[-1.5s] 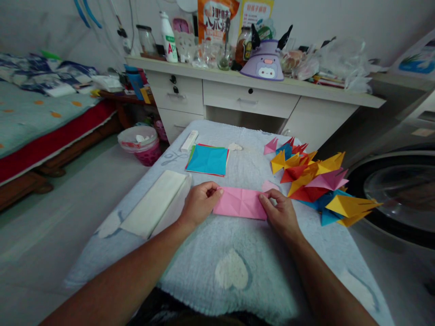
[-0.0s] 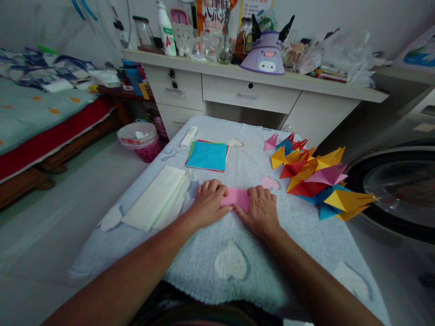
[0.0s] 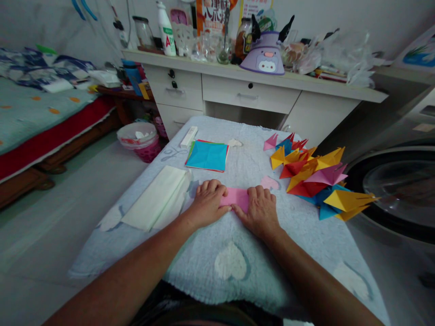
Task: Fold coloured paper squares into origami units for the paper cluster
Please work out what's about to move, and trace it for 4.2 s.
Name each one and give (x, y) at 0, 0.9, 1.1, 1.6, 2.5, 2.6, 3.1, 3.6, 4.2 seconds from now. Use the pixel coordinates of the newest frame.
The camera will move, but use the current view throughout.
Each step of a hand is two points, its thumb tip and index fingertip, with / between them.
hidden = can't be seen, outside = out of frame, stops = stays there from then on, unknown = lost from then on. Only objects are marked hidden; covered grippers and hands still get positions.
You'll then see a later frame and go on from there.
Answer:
pink paper square: (237, 198) (238, 199) (238, 199) (239, 199) (237, 188) (237, 191) (239, 195) (237, 194) (232, 201)
left hand: (228, 207)/(226, 197) (212, 206)/(221, 198) (210, 206)/(221, 197) (216, 207)/(223, 180) (224, 198)/(226, 200) (224, 200)/(226, 202) (225, 206)/(228, 207) (231, 198)/(231, 196) (225, 198)/(227, 177)
right hand: (234, 203)/(248, 198) (254, 208)/(266, 181) (259, 209)/(267, 180) (273, 206)/(267, 181) (265, 196)/(262, 197) (264, 199)/(260, 198) (252, 215)/(248, 204) (248, 210)/(243, 211) (248, 212)/(242, 213)

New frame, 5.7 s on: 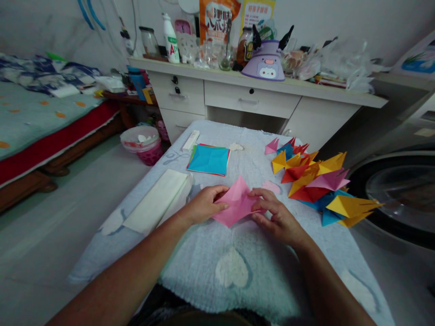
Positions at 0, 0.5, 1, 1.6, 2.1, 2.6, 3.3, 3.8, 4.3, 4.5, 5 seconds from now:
pink paper square: (237, 203) (237, 208) (236, 205) (235, 211) (238, 197) (240, 194) (242, 204) (243, 211) stops
left hand: (230, 207)/(236, 196) (230, 207)/(236, 192) (228, 204)/(233, 187) (227, 209)/(227, 178) (227, 203)/(227, 206) (228, 206)/(230, 191) (226, 211)/(229, 210) (235, 216)/(231, 216) (236, 207)/(231, 213) stops
right hand: (254, 214)/(252, 216) (251, 218)/(247, 209) (258, 210)/(254, 212) (257, 211)/(251, 211) (256, 208)/(258, 213) (258, 204)/(260, 203) (253, 206)/(254, 201) (252, 206)/(257, 215) (252, 204)/(253, 210) stops

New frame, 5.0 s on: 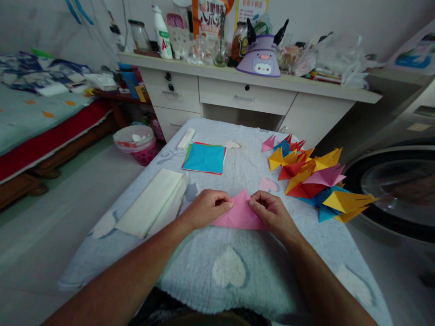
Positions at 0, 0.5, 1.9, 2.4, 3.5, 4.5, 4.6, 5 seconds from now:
pink paper square: (240, 213) (239, 208) (232, 204) (232, 203) (230, 203) (233, 205) stops
left hand: (232, 205)/(228, 212) (231, 199)/(227, 207) (225, 197)/(226, 192) (227, 208)/(227, 207) (217, 222)/(225, 214) (209, 241)/(208, 226) (208, 241)/(206, 227) (206, 231)/(204, 225)
right hand: (249, 201)/(251, 209) (247, 198)/(249, 203) (237, 212)/(230, 205) (238, 212)/(231, 202) (232, 213)/(231, 198) (261, 214)/(265, 187) (265, 214)/(268, 188) (273, 215)/(272, 188)

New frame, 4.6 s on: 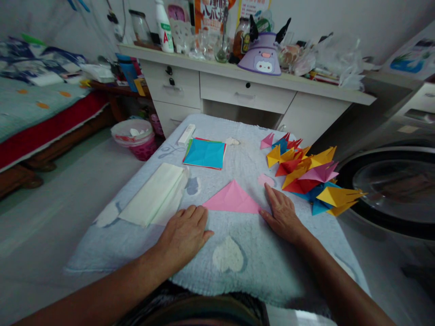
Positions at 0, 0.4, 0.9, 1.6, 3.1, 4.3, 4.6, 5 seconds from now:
pink paper square: (233, 199) (233, 199) (235, 199) (234, 192) (236, 197) (235, 190) stops
left hand: (208, 232)/(206, 219) (206, 222)/(204, 217) (225, 210)/(225, 193) (220, 193)/(228, 187) (227, 199)/(229, 200) (222, 193)/(222, 188) (220, 193)/(222, 184) (225, 193)/(222, 186)
right hand: (262, 208)/(266, 184) (270, 209)/(270, 183) (246, 200)/(248, 178) (256, 199)/(247, 200) (248, 208)/(240, 198) (248, 195)/(250, 187) stops

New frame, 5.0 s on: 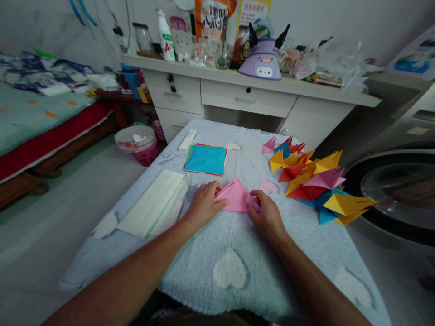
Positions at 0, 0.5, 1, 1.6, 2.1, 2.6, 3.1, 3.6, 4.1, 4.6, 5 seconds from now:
pink paper square: (236, 197) (238, 198) (239, 213) (237, 217) (236, 218) (236, 218) (236, 218) (235, 215) (237, 209) stops
left hand: (226, 201)/(223, 194) (229, 202)/(224, 208) (229, 214)/(222, 218) (233, 207)/(228, 215) (234, 205)/(224, 216) (233, 204)/(225, 216) (233, 204)/(222, 216) (232, 201)/(224, 212) (233, 194)/(225, 204) (233, 194)/(229, 199) (231, 195)/(227, 199)
right hand: (249, 204)/(249, 195) (248, 204)/(248, 197) (248, 205)/(250, 211) (244, 207)/(245, 214) (244, 207)/(246, 214) (244, 207)/(246, 215) (243, 207)/(247, 215) (245, 210)/(245, 212) (251, 206)/(252, 198) (247, 208)/(241, 205) (243, 212)/(236, 207)

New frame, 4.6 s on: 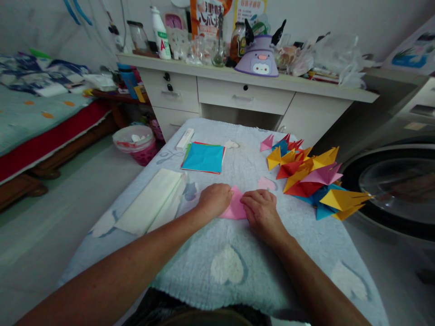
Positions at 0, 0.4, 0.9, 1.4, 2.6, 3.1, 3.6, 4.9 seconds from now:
left hand: (231, 192)/(228, 196) (230, 193)/(226, 196) (233, 213)/(233, 213) (222, 230)/(225, 220) (206, 224)/(209, 214) (213, 218)/(211, 212) (209, 215)/(213, 200) (209, 222)/(219, 215)
right hand: (245, 205)/(239, 203) (241, 209)/(234, 205) (240, 209)/(234, 206) (241, 211)/(235, 205) (240, 213)/(237, 203) (240, 213)/(236, 203) (240, 213)/(236, 204) (226, 211)/(236, 203)

